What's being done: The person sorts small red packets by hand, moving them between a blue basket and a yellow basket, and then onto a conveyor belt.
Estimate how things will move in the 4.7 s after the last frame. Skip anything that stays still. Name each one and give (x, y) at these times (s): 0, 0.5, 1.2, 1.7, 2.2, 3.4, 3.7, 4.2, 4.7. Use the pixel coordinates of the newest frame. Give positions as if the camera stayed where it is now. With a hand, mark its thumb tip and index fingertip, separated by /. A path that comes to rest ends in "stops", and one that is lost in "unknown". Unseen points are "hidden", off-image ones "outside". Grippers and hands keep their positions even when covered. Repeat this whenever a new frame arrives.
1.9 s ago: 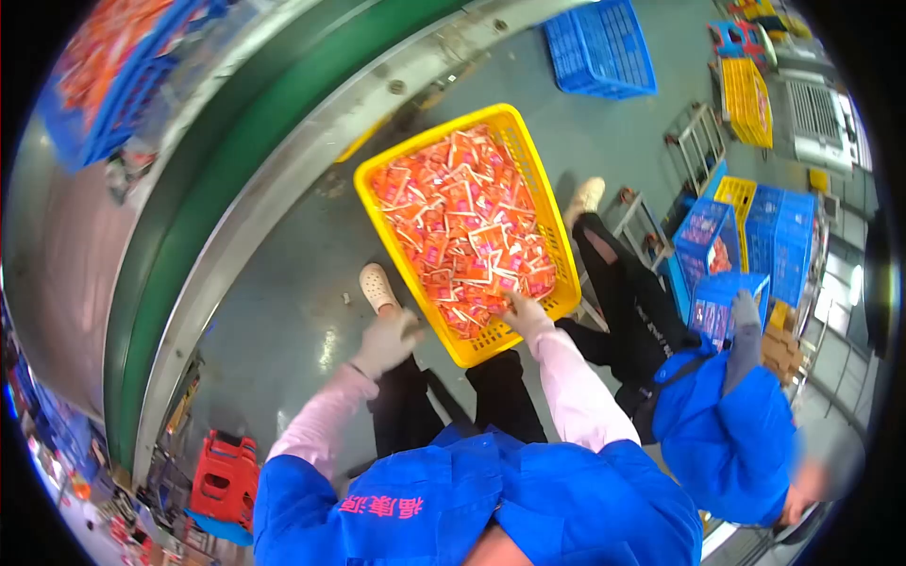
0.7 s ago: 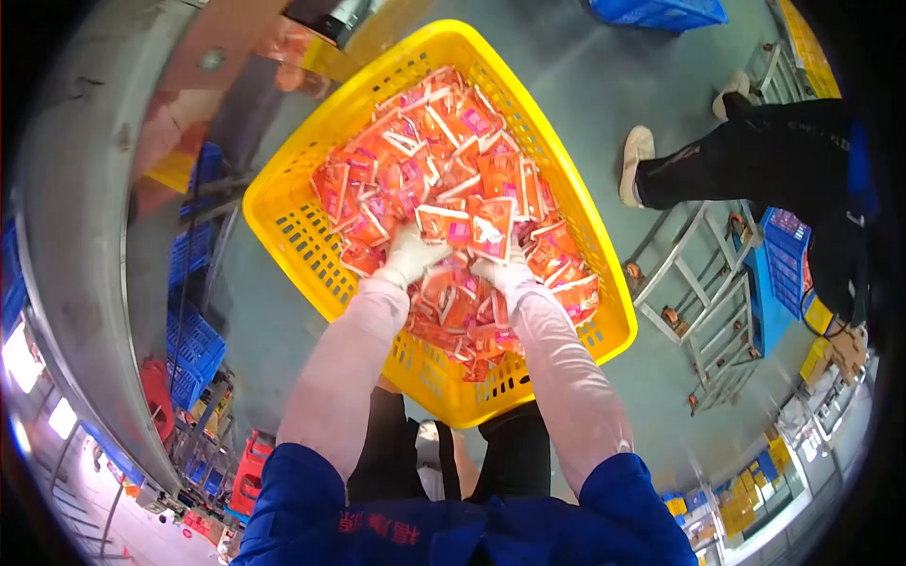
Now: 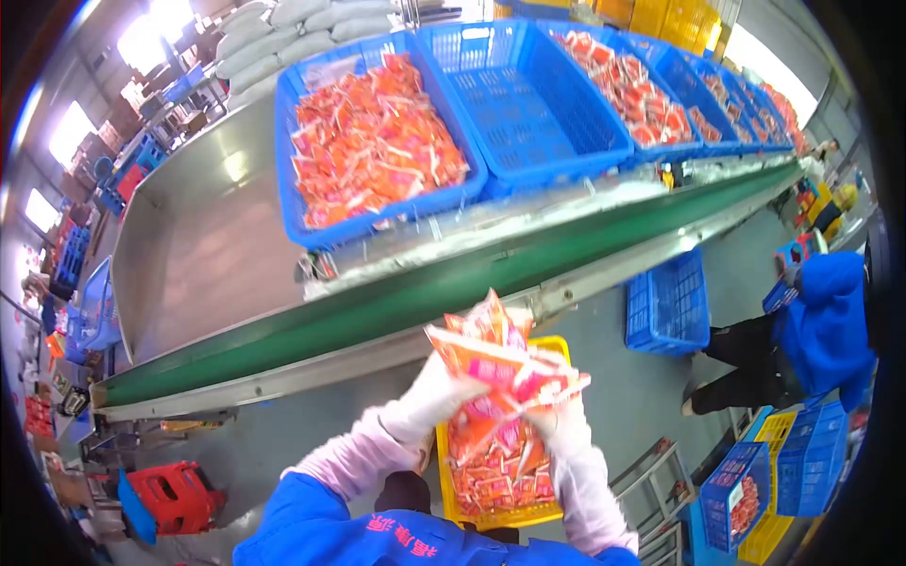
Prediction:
bunch of red packets: hidden hidden hidden hidden hidden hidden (526, 414) (518, 421) (522, 433)
left hand: (503, 376)/(501, 335) (355, 203)/(347, 183) (489, 432)/(488, 400) (490, 450)/(493, 434) (508, 445)/(512, 436) (503, 415)/(503, 384) (533, 397)/(526, 373) (512, 423)/(506, 398) (514, 441)/(514, 427)
right hand: (501, 397)/(525, 347) (477, 254)/(484, 235) (499, 465)/(526, 447) (502, 468)/(510, 451) (521, 446)/(518, 443) (538, 446)/(554, 436) (531, 435)/(553, 429) (520, 432)/(532, 430) (528, 433)/(528, 428)

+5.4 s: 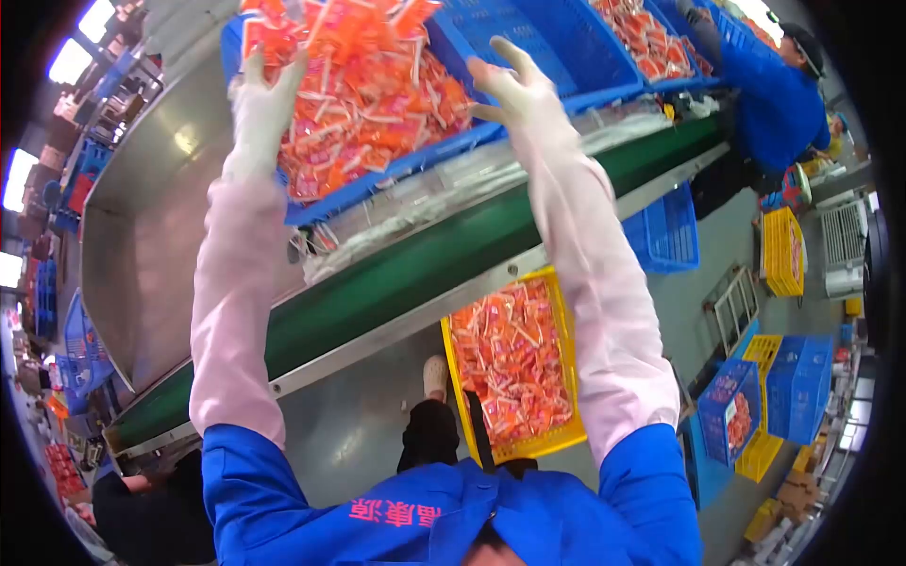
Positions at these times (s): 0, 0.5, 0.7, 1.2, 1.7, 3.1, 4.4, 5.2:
bunch of red packets: hidden hidden (516, 387) (510, 392) (557, 395) hidden hidden hidden
bunch of red packets: hidden hidden hidden hidden hidden (522, 333) (549, 389) hidden
left hand: (312, 64)/(276, 57) (499, 360)/(489, 335) (505, 393)/(494, 368) (497, 396)/(491, 389) (540, 399)/(537, 389) (508, 332)/(501, 305) (545, 384)/(543, 355) (510, 360)/(509, 341)
right hand: (482, 71)/(495, 56) (538, 402)/(557, 387) (526, 401)/(545, 392) (509, 402)/(517, 402) (552, 407)/(568, 386) (531, 354)/(545, 335) (554, 386)/(552, 366) (556, 331)/(553, 321)

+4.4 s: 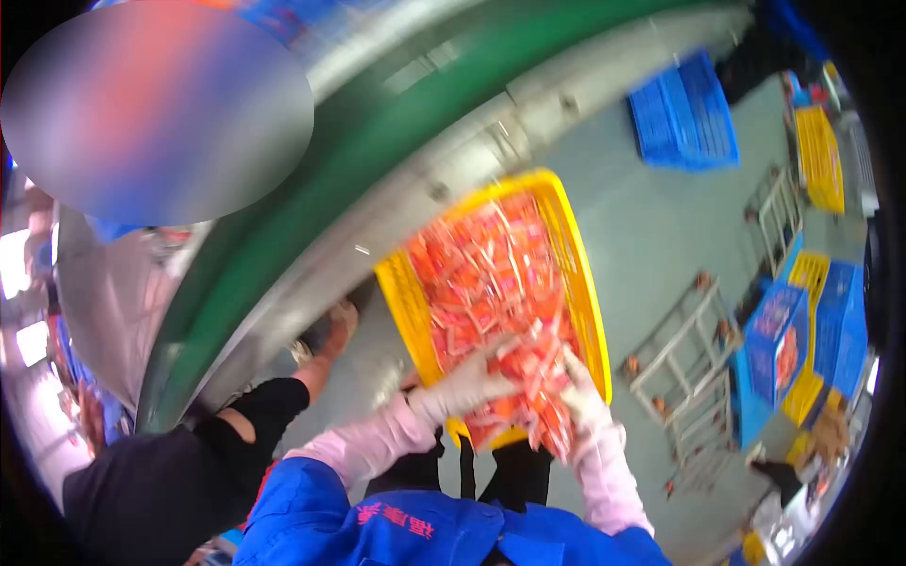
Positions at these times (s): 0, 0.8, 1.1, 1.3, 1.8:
left hand: (517, 385)/(520, 326) (422, 373)/(425, 332) (474, 327)/(466, 288) (482, 356)/(472, 318) (489, 356)/(488, 328)
right hand: (539, 380)/(542, 337) (526, 296)/(528, 270) (533, 363)/(557, 334) (506, 365)/(531, 333) (504, 360)/(512, 339)

